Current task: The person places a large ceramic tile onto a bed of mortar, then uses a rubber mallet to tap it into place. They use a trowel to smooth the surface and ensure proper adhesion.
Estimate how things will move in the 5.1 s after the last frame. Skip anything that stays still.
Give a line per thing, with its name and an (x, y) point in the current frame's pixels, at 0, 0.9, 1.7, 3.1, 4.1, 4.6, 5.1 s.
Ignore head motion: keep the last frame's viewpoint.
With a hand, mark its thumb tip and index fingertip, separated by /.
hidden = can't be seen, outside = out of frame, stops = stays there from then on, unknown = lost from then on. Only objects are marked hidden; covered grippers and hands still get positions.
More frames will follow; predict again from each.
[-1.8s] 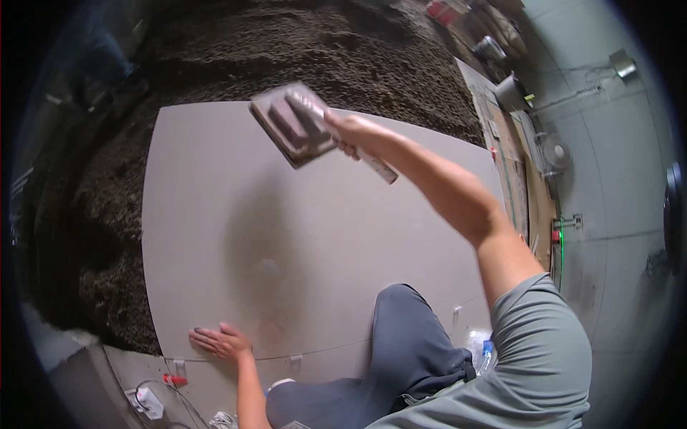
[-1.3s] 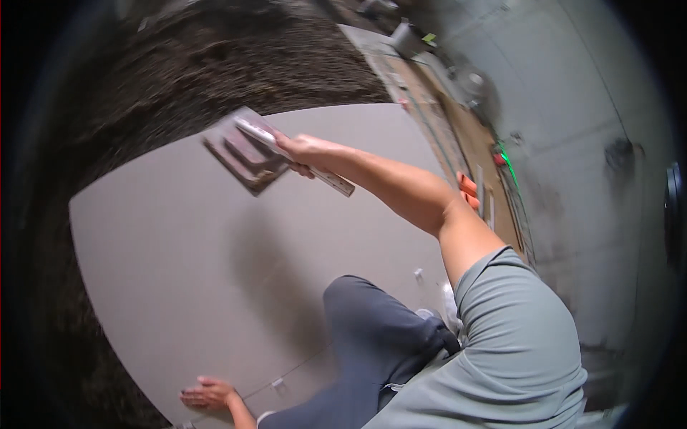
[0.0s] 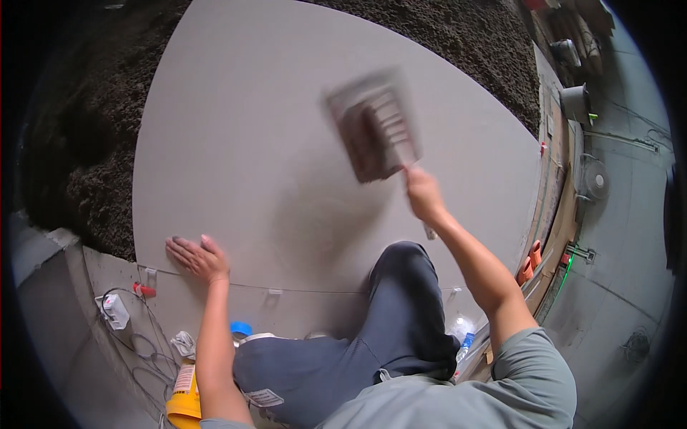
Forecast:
rubber tile beater with white handle: (374, 127) (262, 166) (143, 133) outside outside outside (122, 72)
left hand: (203, 236)/(174, 238) (224, 249)/(189, 249) (228, 254)/(194, 255) (224, 260)/(188, 263) (223, 260)/(186, 263) (228, 258)/(191, 262) (230, 256)/(195, 259)
right hand: (406, 163)/(411, 180) (298, 177)/(324, 187) (215, 210)/(244, 216) outside outside outside (159, 57)/(196, 80)

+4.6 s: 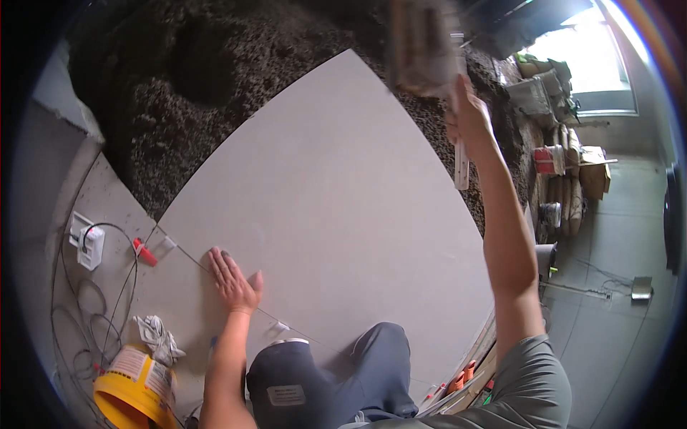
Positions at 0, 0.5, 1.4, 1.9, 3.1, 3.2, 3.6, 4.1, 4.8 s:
rubber tile beater with white handle: (425, 45) (350, 77) (269, 185) (276, 204) (322, 238) stops
blue-based height gauge with ruler: (214, 345) (214, 345) (214, 345) (214, 345) (323, 99) (331, 93) (366, 76) (367, 74) (241, 186)
left hand: (258, 272)/(223, 252) (261, 271)/(225, 252) (267, 267)/(231, 246) (268, 265)/(234, 244) (314, 119)/(287, 100) (325, 107)/(296, 89) (359, 89)/(332, 60) (358, 85)/(331, 52) (223, 177)/(206, 167)
right hand: (458, 75)/(448, 110) (400, 115)/(397, 151) (323, 192)/(343, 224) (306, 219)/(324, 234) (402, 215)/(423, 217) (400, 216)/(422, 217) (398, 219)/(424, 219) (397, 218)/(423, 218) (398, 211)/(422, 213)

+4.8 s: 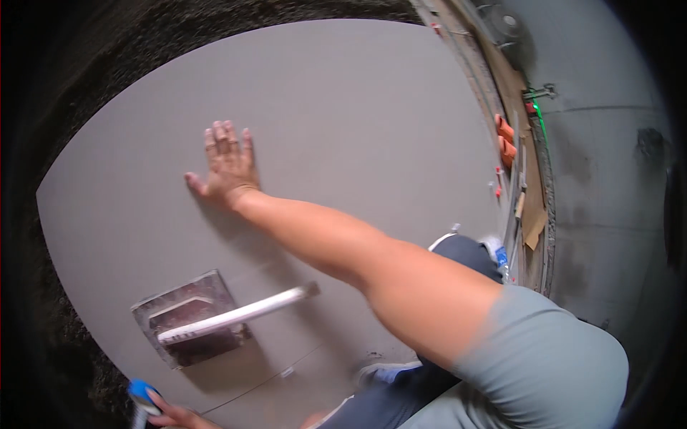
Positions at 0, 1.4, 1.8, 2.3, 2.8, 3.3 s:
rubber tile beater with white handle: (193, 321) (381, 189) (378, 194) (378, 194) (369, 183) (417, 18)
blue-based height gauge with ruler: (143, 398) (304, 428) hidden hidden hidden hidden
left hand: (145, 381)/(142, 383) (378, 330)/(343, 320) (356, 334)/(330, 325) (364, 315)/(357, 280) (228, 203)/(178, 213) (200, 142)/(169, 180)
right hand: (198, 174)/(221, 127) (431, 217)/(432, 227) (461, 206)/(472, 192) (468, 189)/(480, 181) (415, 195)/(407, 204) (465, 67)/(459, 83)

